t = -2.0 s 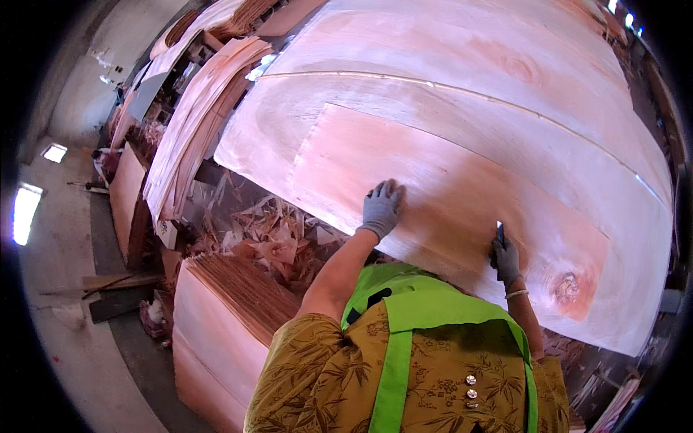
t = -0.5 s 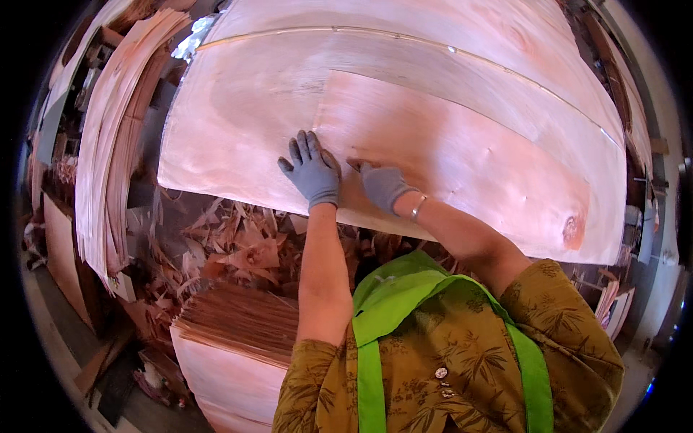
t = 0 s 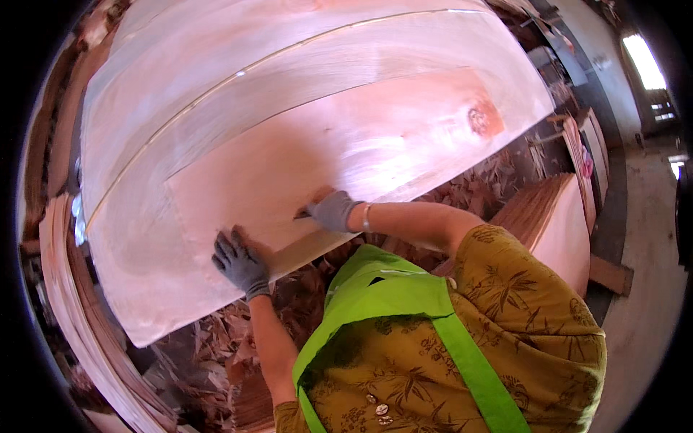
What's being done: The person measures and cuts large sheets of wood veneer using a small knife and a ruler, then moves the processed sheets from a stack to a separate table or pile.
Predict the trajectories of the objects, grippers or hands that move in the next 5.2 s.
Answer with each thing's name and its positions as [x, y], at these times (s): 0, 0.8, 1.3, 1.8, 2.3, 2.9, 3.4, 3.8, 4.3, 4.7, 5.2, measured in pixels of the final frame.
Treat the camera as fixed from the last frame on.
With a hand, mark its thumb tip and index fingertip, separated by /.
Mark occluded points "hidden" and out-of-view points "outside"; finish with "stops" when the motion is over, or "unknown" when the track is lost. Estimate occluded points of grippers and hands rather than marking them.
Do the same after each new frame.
small dark knife: [302, 213] [396, 174] [435, 136] [473, 104] [488, 126] [460, 151] [404, 122] [402, 124] [398, 128] [408, 129] [364, 132]
pink veneer patch piece: [330, 157] [364, 147] [371, 145] [364, 157] [364, 157] [364, 157] [364, 157] [364, 157] [325, 157] [321, 154] [305, 152]
veneer offcut strip with a knot: hidden hidden hidden [418, 172] [418, 172] [418, 172] [418, 172] [374, 184] [332, 305] [317, 349] hidden
left hand: [248, 246]/[231, 229] [379, 158]/[358, 143] [380, 158]/[367, 138] [379, 159]/[365, 139] [380, 158]/[368, 138] [383, 154]/[371, 136] [407, 170]/[394, 145] [409, 173]/[409, 166] [316, 359]/[310, 355] [330, 371]/[322, 374] [234, 218]/[229, 215]
right hand: [314, 214]/[305, 208] [408, 171]/[407, 169] [446, 133]/[441, 132] [482, 102]/[479, 101] [493, 129]/[487, 122] [468, 147]/[467, 144] [413, 139]/[412, 128] [412, 139]/[407, 126] [413, 137]/[404, 127] [416, 137]/[409, 125] [371, 136]/[360, 132]

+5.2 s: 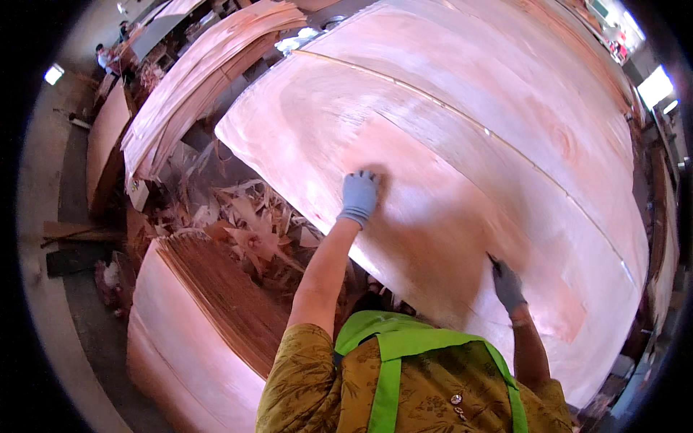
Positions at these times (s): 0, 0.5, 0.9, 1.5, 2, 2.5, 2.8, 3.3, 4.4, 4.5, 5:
small dark knife: [494, 261] [346, 156] [358, 154] [445, 175] [467, 194] [527, 246] [522, 240] [567, 316] [573, 307] [574, 307] [532, 329]
pink veneer patch piece: [449, 222] [439, 225] [426, 253] stops
thin tapered veneer offcut: hidden hidden hidden hidden hidden hidden hidden [557, 277] [545, 267] [545, 267] [539, 269]
left hand: [374, 186]/[374, 181] [356, 173]/[351, 162] [354, 175]/[349, 162] [364, 163]/[360, 143] [439, 186]/[445, 162] [474, 213]/[482, 187] [511, 250]/[521, 228] [506, 242]/[520, 229] [510, 249]/[524, 233] [510, 250]/[526, 233] [515, 251]/[524, 224]
right hand: [493, 268]/[492, 258] [361, 158]/[362, 157] [372, 158]/[374, 156] [452, 182]/[452, 182] [474, 205]/[475, 205] [530, 250]/[530, 249] [525, 257]/[524, 255] [568, 318]/[565, 316] [575, 313]/[575, 310] [577, 314]/[578, 310] [539, 329]/[538, 320]

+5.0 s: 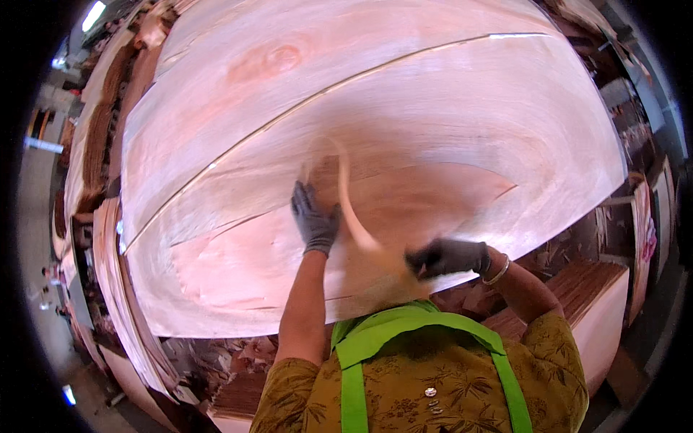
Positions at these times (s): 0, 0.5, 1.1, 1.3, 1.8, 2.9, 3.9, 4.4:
small dark knife: [414, 263] [438, 184] [450, 181] [442, 177] [440, 182] [119, 137] [103, 280] [146, 314]
thin tapered veneer offcut: [349, 211] [340, 260] [208, 254] [182, 334] [246, 395] hidden hidden hidden
white tape strip: hidden hidden hidden hidden hidden [48, 127] [103, 214] [119, 260]
left hand: [335, 204]/[307, 183] [338, 193]/[318, 171] [149, 306]/[148, 299] [172, 396]/[171, 393] [213, 372]/[212, 371] [111, 307]/[106, 301] [38, 252]/[42, 241] [65, 305]/[67, 299]
right hand: [424, 254]/[414, 244] [424, 192]/[422, 195] [432, 189]/[435, 196] [428, 187]/[433, 195] [426, 196]/[430, 204] [114, 151]/[126, 143] [99, 283]/[104, 281] [137, 311]/[132, 298]

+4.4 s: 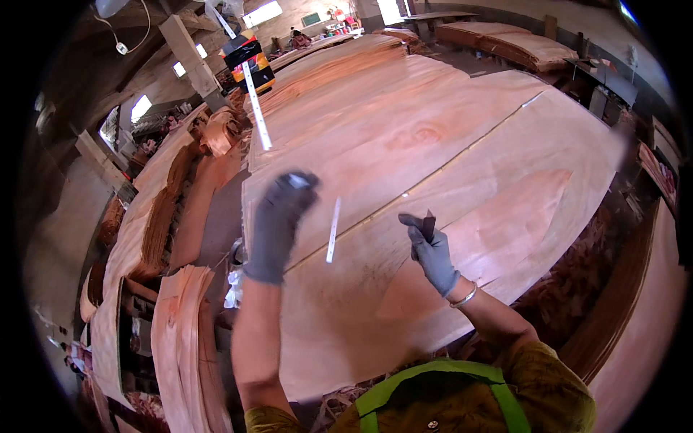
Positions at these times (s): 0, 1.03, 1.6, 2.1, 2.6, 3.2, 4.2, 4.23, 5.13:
small dark knife: [429, 226] [420, 329] [414, 330] [488, 297] [484, 316] [468, 212] [504, 188] [510, 181] [586, 185]
white tape strip: [334, 229] [391, 324] [395, 333] [470, 303] [480, 308] [471, 233] [514, 190] [520, 184] [582, 172]
left hand: [298, 187]/[306, 183] [377, 306]/[375, 303] [379, 328]/[394, 321] [416, 317]/[427, 302] [463, 308]/[472, 294] [446, 239]/[447, 225] [443, 249]/[446, 236] [441, 250]/[445, 237] [558, 174]/[554, 168]
right hand: [402, 238]/[397, 226] [406, 336]/[409, 342] [398, 341]/[402, 341] [472, 305]/[469, 309] [474, 320]/[475, 310] [462, 223]/[461, 221] [509, 200]/[503, 200] [515, 195]/[510, 195] [583, 187]/[581, 191]

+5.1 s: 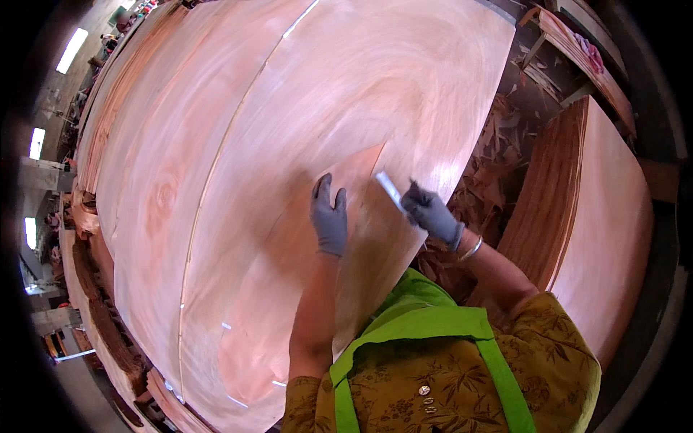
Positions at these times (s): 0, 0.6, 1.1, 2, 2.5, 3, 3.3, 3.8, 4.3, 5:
small dark knife: [415, 189] [403, 141] [398, 198] [328, 221] [356, 236] hidden hidden hidden [282, 313] hidden
white tape strip: [390, 189] [388, 152] [378, 148] [378, 149] [378, 149] [378, 149] [378, 149] [378, 149] [378, 149] hidden
left hand: [341, 190]/[333, 179] [375, 171]/[375, 155] [376, 170]/[383, 151] [289, 227]/[286, 208] [283, 292]/[283, 275] unknown
right hand: [402, 202]/[402, 205] [393, 153]/[394, 158] [384, 209]/[386, 216] [320, 245]/[323, 223] [350, 238]/[348, 232] [338, 258]/[346, 262] [319, 279]/[327, 282] [292, 304]/[299, 306] [284, 320]/[290, 320] [292, 323]/[294, 321]

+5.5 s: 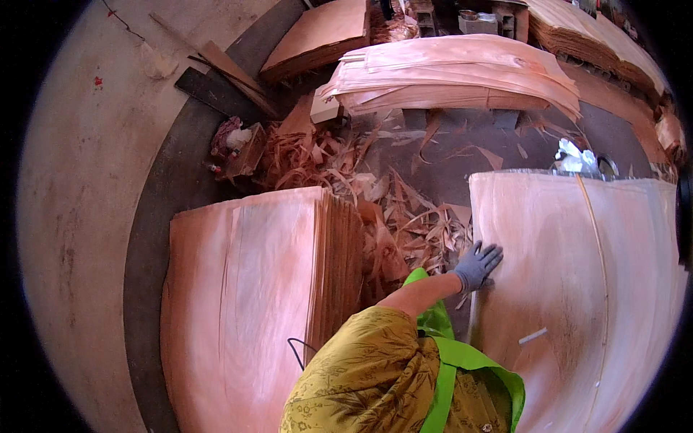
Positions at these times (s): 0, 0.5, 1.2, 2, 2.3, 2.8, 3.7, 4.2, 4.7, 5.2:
small dark knife: hidden [531, 261] [520, 270] [542, 211] [550, 208] [571, 206] [568, 186] [576, 181] [577, 179] [602, 217]
long bamboo stick: [605, 292] [605, 292] [605, 292] [605, 292] [605, 292] [633, 293] [644, 293] [630, 245] [608, 198] [581, 158]
large pale veneer sheet: [590, 314] [590, 314] [590, 314] [590, 314] [590, 314] [590, 314] [629, 309] [591, 345] [612, 294] [603, 271]
left hand: [491, 281]/[501, 254] [443, 214]/[446, 212] [470, 75]/[479, 77] outside [561, 6]/[569, 5] [639, 141]/[643, 145] [647, 209]/[647, 211] [572, 231]/[571, 237] [587, 182]/[585, 194] [580, 153]/[573, 162]
right hand: [535, 385]/[531, 387] [531, 251]/[525, 258] [517, 261]/[513, 264] [541, 203]/[536, 203] [549, 202]/[544, 201] [573, 201]/[564, 205] [575, 189]/[570, 185] [580, 176]/[575, 176] [579, 173]/[577, 174] [603, 210]/[593, 212]

